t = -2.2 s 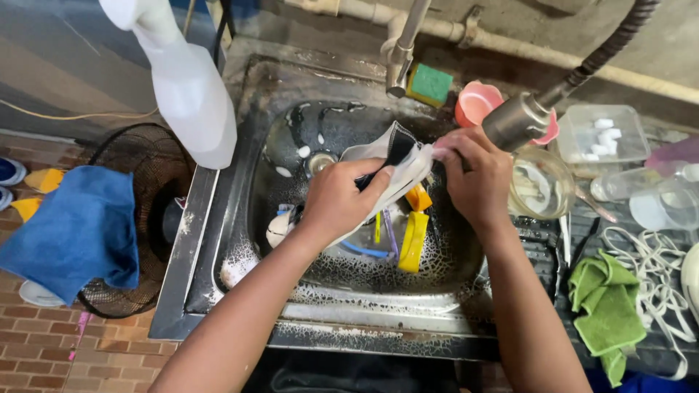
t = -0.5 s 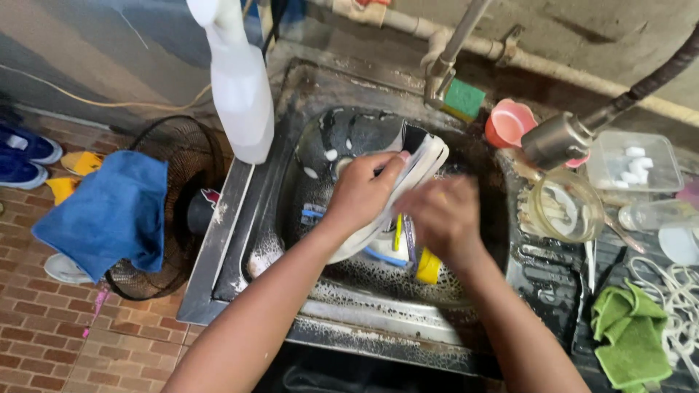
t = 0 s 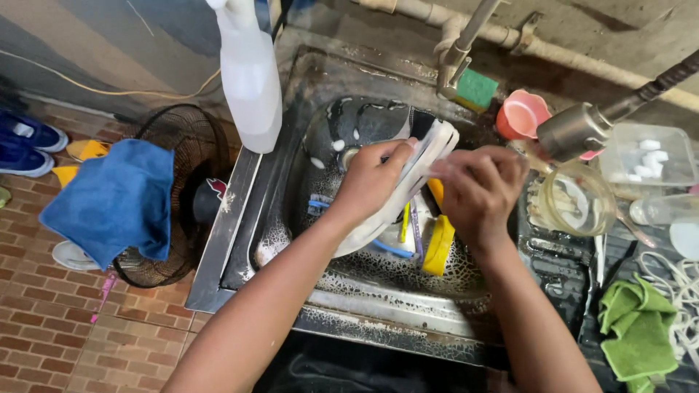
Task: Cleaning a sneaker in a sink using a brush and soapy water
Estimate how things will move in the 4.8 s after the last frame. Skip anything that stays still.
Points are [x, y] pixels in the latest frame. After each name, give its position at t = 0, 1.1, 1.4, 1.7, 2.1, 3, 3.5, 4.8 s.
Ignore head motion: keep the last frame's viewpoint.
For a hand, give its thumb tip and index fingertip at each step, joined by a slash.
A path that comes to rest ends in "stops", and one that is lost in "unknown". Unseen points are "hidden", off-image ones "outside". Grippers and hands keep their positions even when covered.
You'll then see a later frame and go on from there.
black canvas sneaker with white sole: [399, 188] [399, 185] [397, 184] [393, 182] [426, 172] [450, 168] [437, 175] [437, 179]
small white scrubbing sponge piece: hidden [423, 177] [439, 171] [454, 165] [477, 155] [483, 195] [498, 182] [485, 191]
left hand: [411, 145]/[420, 145] [410, 140]/[417, 147] [408, 138]/[416, 145] [404, 127]/[406, 145] [442, 152]/[443, 156] [456, 162]/[450, 160] [445, 179]/[436, 179] [461, 180]/[444, 181]
right hand: [442, 160]/[434, 168] [431, 166]/[437, 182] [418, 179]/[417, 191] [408, 204]/[410, 215] [492, 147]/[483, 155] [504, 193]/[491, 200] [512, 171]/[507, 183] [509, 183]/[490, 193]

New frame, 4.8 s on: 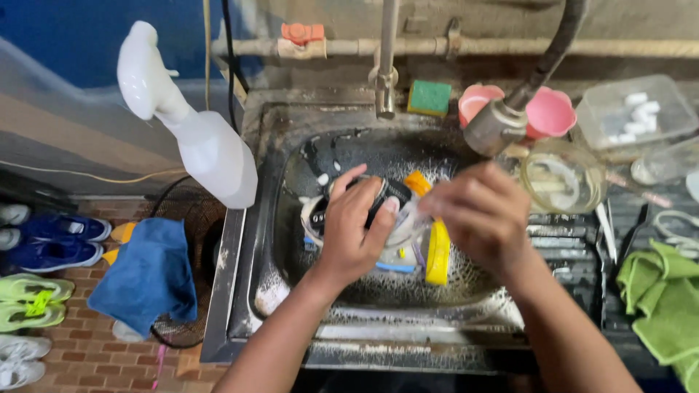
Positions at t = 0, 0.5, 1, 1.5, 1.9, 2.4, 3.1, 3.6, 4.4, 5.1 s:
black canvas sneaker with white sole: [377, 207] [357, 205] [351, 207] [350, 209] [352, 210] [354, 215] [353, 214] [364, 215] [361, 219] [348, 217]
small white scrubbing sponge piece: [417, 210] [408, 216] [401, 217] [403, 214] [394, 229] [396, 228] [385, 236] [408, 222] [387, 248] [398, 224]
left hand: [394, 205]/[388, 206] [366, 200]/[364, 213] [361, 200]/[363, 200] [362, 200]/[361, 204] [365, 205]/[364, 214] [366, 215]/[369, 217] [369, 201]/[366, 218] [373, 203]/[367, 209] [382, 213]/[375, 223] [366, 200]/[351, 227]
right hand: [434, 198]/[424, 210] [427, 216]/[416, 213] [419, 218]/[414, 215] [421, 203]/[410, 211] [408, 221]/[398, 230] [407, 216]/[406, 229] [393, 232]/[415, 237] [421, 209]/[414, 224] [386, 242]/[388, 253] [415, 214]/[404, 220]

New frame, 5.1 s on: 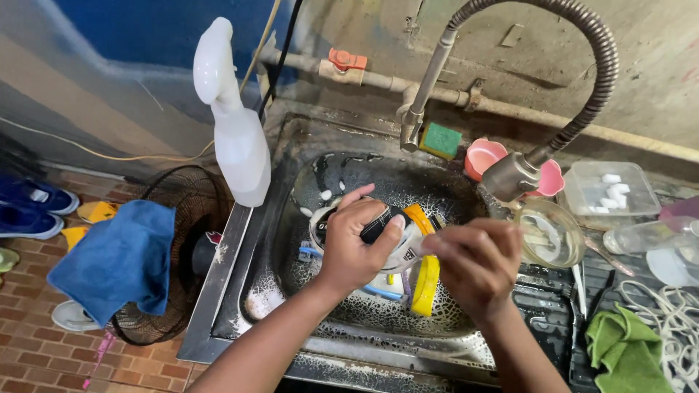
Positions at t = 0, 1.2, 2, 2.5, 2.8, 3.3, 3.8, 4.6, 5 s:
black canvas sneaker with white sole: [377, 229] [362, 225] [362, 227] [366, 227] [366, 223] [408, 254] [435, 230] [366, 241] [363, 237]
small white scrubbing sponge piece: [421, 245] [396, 245] [402, 247] [401, 246] [402, 251] hidden hidden hidden [358, 286]
left hand: [398, 217]/[376, 240] [382, 205]/[362, 233] [386, 212]/[367, 238] [391, 212]/[375, 231] [383, 207]/[370, 226] [433, 273]/[407, 285] [411, 259]/[419, 252] [373, 220]/[369, 227] [372, 218]/[363, 222]
right hand: [439, 238]/[426, 242] [393, 247]/[407, 244] [408, 238]/[408, 243] [418, 240]/[403, 248] [415, 243]/[403, 253] [448, 212]/[445, 210] [483, 213]/[473, 211] [387, 260]/[380, 265] [369, 279]/[364, 284]

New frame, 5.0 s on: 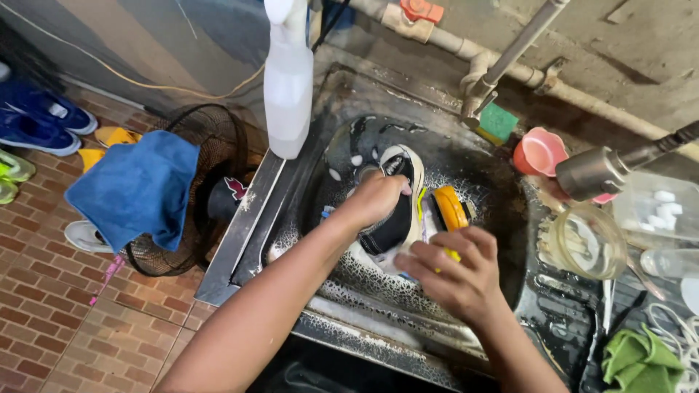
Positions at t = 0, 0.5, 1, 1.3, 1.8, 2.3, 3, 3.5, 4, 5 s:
black canvas sneaker with white sole: [396, 210] [394, 209] [393, 208] [393, 207] [398, 204] [399, 203] [414, 209] [410, 209] [412, 220] [406, 211]
left hand: [412, 191]/[398, 194] [411, 188]/[394, 190] [404, 182]/[399, 185] [403, 179]/[394, 179] [408, 182]/[404, 182] [410, 180]/[407, 182] [414, 194]/[416, 194] [410, 196]/[405, 194] [421, 200]/[412, 198] [413, 190]/[400, 190]
right hand: [409, 255]/[401, 259] [402, 258]/[395, 260] [421, 255]/[404, 256] [400, 247]/[405, 250] [417, 242]/[426, 251] [422, 238]/[423, 246] [435, 222]/[423, 237] [413, 247]/[409, 259] [434, 224]/[425, 235] [429, 248]/[436, 259]

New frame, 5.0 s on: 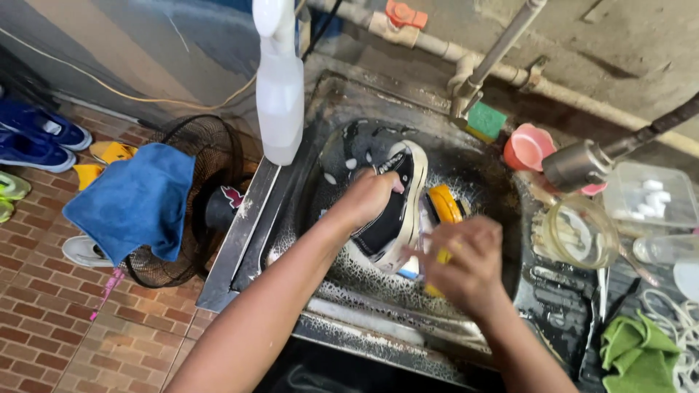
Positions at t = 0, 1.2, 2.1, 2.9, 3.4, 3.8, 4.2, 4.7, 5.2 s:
black canvas sneaker with white sole: [395, 210] [409, 214] [402, 206] [403, 228] [401, 206] [404, 209] [402, 210] [399, 208] [398, 206]
small white scrubbing sponge piece: hidden [438, 200] [421, 218] [430, 204] [401, 227] hidden hidden hidden hidden
left hand: [400, 188]/[390, 190] [422, 183]/[415, 188] [413, 174]/[404, 183] [412, 194]/[406, 203] [416, 176]/[408, 187] [402, 183]/[390, 190] [413, 179]/[405, 186] [403, 181]/[397, 185] [396, 182]/[390, 184]
right hand: [417, 244]/[424, 254] [443, 196]/[442, 200] [425, 210]/[423, 214] [435, 199]/[436, 199] [402, 235]/[400, 226] [416, 233]/[402, 246] [421, 236]/[402, 252] [412, 245]/[409, 266] [385, 263]/[404, 277]

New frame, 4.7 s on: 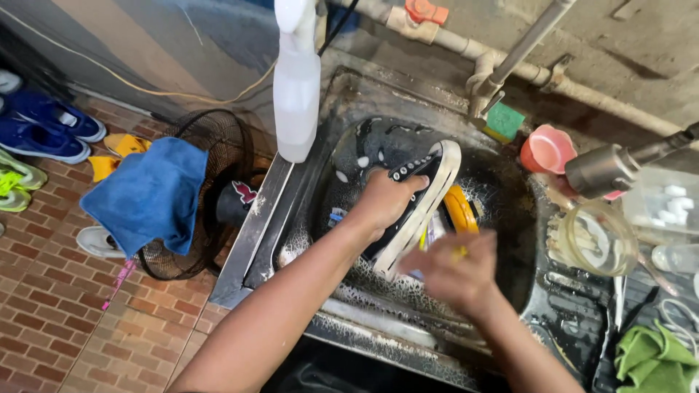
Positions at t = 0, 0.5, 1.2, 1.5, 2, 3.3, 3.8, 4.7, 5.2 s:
black canvas sneaker with white sole: [415, 207] [414, 205] [417, 206] [417, 202] [425, 207] [419, 218] [412, 204] [407, 195] [396, 200]
left hand: [420, 181]/[413, 184] [412, 181]/[406, 183] [433, 180]/[422, 178] [438, 173]/[432, 174] [446, 182]/[435, 187] [443, 194]/[433, 200] [415, 179]/[405, 186] [403, 166]/[396, 176] [407, 166]/[402, 176]
right hand: [429, 245]/[426, 265] [401, 262]/[420, 276] [425, 253]/[428, 262] [442, 204]/[442, 206] [463, 197]/[452, 199] [446, 203]/[443, 206] [413, 219]/[412, 221] [415, 217]/[406, 224] [391, 251]/[388, 249]

